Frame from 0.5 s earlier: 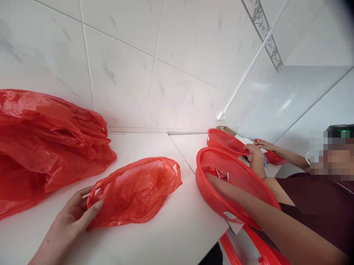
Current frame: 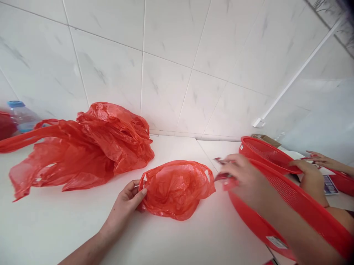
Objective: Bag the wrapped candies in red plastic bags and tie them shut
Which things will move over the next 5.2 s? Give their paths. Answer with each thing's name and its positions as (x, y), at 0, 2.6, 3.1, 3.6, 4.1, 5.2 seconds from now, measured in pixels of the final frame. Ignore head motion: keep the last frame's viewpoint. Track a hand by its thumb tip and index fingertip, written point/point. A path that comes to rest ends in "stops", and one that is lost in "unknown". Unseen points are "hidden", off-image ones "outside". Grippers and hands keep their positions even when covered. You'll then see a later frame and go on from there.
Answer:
red plastic bag: (176, 190) (179, 192) (179, 192) (184, 168) (170, 175) (173, 185)
handful of wrapped candies: (222, 170) (165, 190) (165, 190) hidden hidden hidden
left hand: (148, 187)/(149, 184) (149, 188)/(152, 190) (147, 189)/(150, 190) (142, 134)/(142, 136) (149, 137)/(149, 143) (170, 148)/(170, 151)

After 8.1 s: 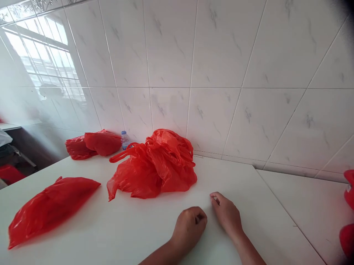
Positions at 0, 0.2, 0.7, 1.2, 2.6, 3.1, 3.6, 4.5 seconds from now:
red plastic bag: hidden hidden hidden hidden (164, 138) (170, 140) (192, 138) (224, 208)
left hand: (202, 222)/(207, 225) (203, 208)/(207, 212) (207, 217)/(212, 221) (209, 217)/(215, 222) (209, 216)/(216, 217) unknown
right hand: (214, 199)/(210, 200) (214, 198)/(210, 201) (214, 199)/(210, 200) (211, 199)/(209, 199) (180, 155)/(187, 141) (185, 135)/(180, 140) (207, 139)/(202, 142) (244, 211)/(231, 199)

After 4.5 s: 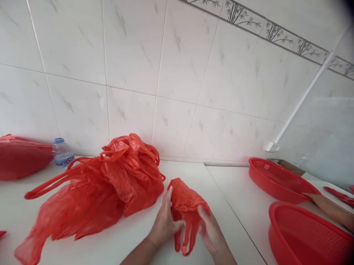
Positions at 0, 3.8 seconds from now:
red plastic bag: (187, 208) (191, 235)
left hand: (183, 219)/(171, 188) (169, 236)/(180, 236)
right hand: (201, 206)/(191, 198) (202, 209)/(198, 204)

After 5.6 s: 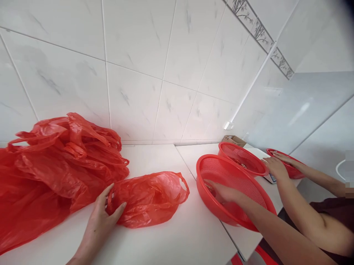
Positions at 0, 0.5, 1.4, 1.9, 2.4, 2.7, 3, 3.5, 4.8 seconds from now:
red plastic bag: (148, 199) (152, 200) (150, 205) (153, 202) (153, 202) (151, 203) (152, 204) (149, 203) (143, 220)
handful of wrapped candies: hidden hidden hidden hidden (212, 171) (151, 206) (151, 206) hidden hidden
left hand: (125, 199)/(113, 185) (123, 203)/(117, 185) (123, 205)/(116, 186) (125, 204)/(117, 186) (125, 203)/(116, 186) (123, 206)/(116, 187) (122, 205)/(111, 187) (102, 174)/(98, 165) (129, 193)/(131, 197)

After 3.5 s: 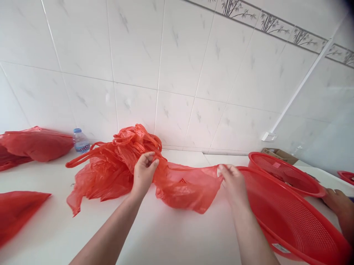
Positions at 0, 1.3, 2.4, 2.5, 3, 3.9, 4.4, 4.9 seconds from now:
red plastic bag: (187, 187) (182, 198) (185, 199) (183, 201) (186, 206) (7, 236) outside (4, 209)
left hand: (159, 160)/(155, 155) (172, 178)/(173, 181) (169, 206)/(172, 214) (169, 216)/(170, 224) (192, 222)/(187, 186) (51, 237)/(48, 207) (36, 218)/(1, 213) (18, 202)/outside
right hand: (221, 166)/(221, 172) (181, 173)/(176, 181) (194, 178)/(190, 177) (193, 179)/(190, 177) (187, 180)/(186, 186) (179, 188)/(179, 189) stops

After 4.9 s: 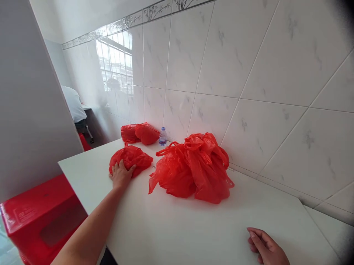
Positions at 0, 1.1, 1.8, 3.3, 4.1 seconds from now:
red plastic bag: (129, 164) hidden (143, 166) stops
red plastic bag: hidden hidden hidden (261, 224) outside
left hand: (134, 163)/(122, 159) (249, 235)/(252, 226) (244, 227)/(254, 222) (245, 200)/(239, 189) (241, 259)/(237, 262)

